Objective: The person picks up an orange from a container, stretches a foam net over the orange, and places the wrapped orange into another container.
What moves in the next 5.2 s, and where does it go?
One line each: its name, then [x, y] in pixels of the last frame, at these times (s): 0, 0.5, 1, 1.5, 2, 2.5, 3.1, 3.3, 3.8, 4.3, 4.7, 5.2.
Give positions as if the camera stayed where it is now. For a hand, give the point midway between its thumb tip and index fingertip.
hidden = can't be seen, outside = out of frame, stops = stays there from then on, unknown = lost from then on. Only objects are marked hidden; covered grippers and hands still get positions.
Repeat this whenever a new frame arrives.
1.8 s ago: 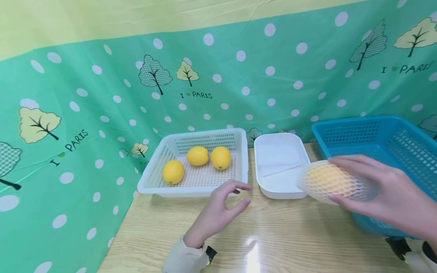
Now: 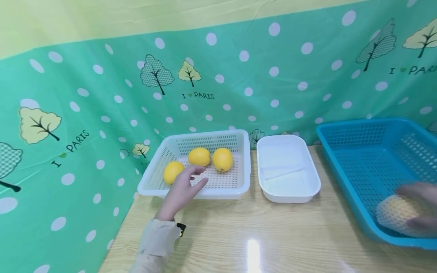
orange: [223, 159] [223, 159] [223, 159] [223, 159] [223, 159] [223, 159] [221, 162] [220, 162] [219, 165] [219, 168] stops
left hand: [205, 175] [208, 168] [211, 164] [214, 161] [217, 160] [223, 162] [221, 162] [220, 162] [217, 164] [218, 168] stops

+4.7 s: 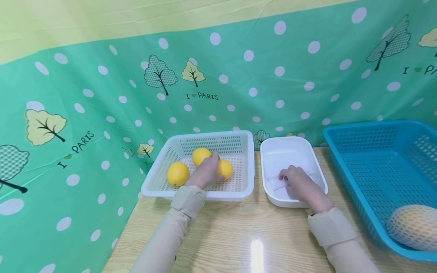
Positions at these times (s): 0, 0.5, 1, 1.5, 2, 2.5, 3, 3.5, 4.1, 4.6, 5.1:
orange: [223, 170] [223, 172] [225, 171] [227, 165] [237, 191] [253, 212] [270, 235] [273, 245] [270, 246] [275, 241] [270, 242]
white foam net sleeve: [285, 183] [287, 183] [289, 178] [289, 171] [289, 168] [288, 170] [283, 175] [282, 176] [287, 185] [287, 186] [282, 188]
left hand: [221, 171] [220, 171] [223, 170] [225, 167] [237, 192] [254, 213] [272, 235] [277, 242] [268, 243] [269, 237] [278, 211]
right hand: [282, 184] [283, 184] [284, 175] [284, 167] [283, 164] [283, 164] [284, 166] [282, 167] [291, 174] [292, 174] [287, 177]

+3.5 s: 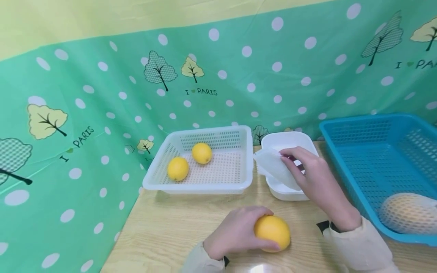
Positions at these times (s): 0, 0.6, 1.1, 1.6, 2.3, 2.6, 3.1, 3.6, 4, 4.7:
white foam net sleeve: [280, 168] [284, 176] [285, 176] [280, 178] [262, 164] [255, 170] [253, 169] [256, 169] [266, 172] [263, 178]
left hand: [275, 232] [267, 233] [267, 227] [276, 201] [270, 192] [266, 191] [266, 198] [262, 196] [254, 184] [261, 188]
right hand: [280, 159] [288, 165] [290, 165] [285, 168] [277, 174] [266, 191] [265, 192] [269, 187] [272, 186] [266, 186]

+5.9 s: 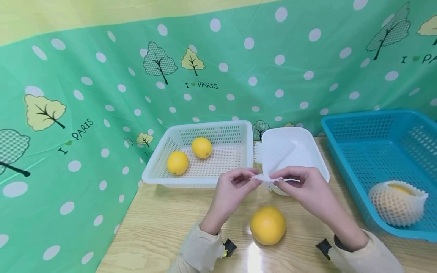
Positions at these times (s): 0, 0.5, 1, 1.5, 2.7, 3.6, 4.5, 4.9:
white foam net sleeve: [275, 162] [282, 168] [279, 176] [287, 187] [283, 194] [280, 197] stops
left hand: [258, 181] [262, 184] [259, 195] [268, 200] [261, 211] [259, 227] stops
right hand: [271, 181] [278, 192] [278, 204] [281, 211] [273, 228] [276, 229] [274, 222] [268, 215]

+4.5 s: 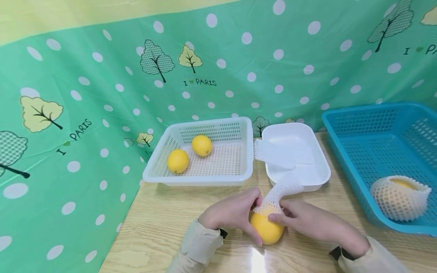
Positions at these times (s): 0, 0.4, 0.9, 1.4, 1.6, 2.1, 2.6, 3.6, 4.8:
orange: [267, 225] [267, 219] [267, 212] [263, 219] [262, 218] [264, 220] [270, 207] [259, 214] [268, 210]
white foam net sleeve: [279, 195] [280, 194] [273, 188] [272, 193] [270, 194] [272, 199] [274, 199] [277, 209] [280, 206]
left hand: [258, 227] [257, 225] [260, 223] [256, 211] [260, 209] [268, 216] [271, 206] [266, 211] [271, 209]
right hand: [275, 220] [269, 213] [269, 208] [265, 214] [264, 214] [268, 217] [273, 206] [269, 220] [273, 207]

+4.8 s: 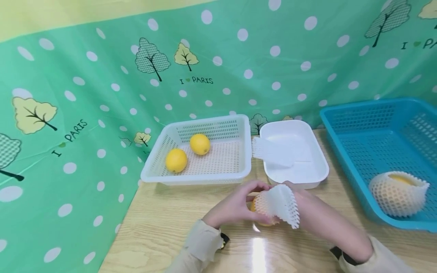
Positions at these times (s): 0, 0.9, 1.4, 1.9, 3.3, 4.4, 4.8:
white foam net sleeve: [279, 205] [271, 208] [271, 207] [272, 203] [269, 194] [266, 197] [266, 197]
left hand: [270, 207] [262, 207] [265, 206] [261, 193] [264, 203] [258, 204] [258, 204]
right hand: [271, 206] [267, 201] [268, 200] [270, 199] [264, 206] stops

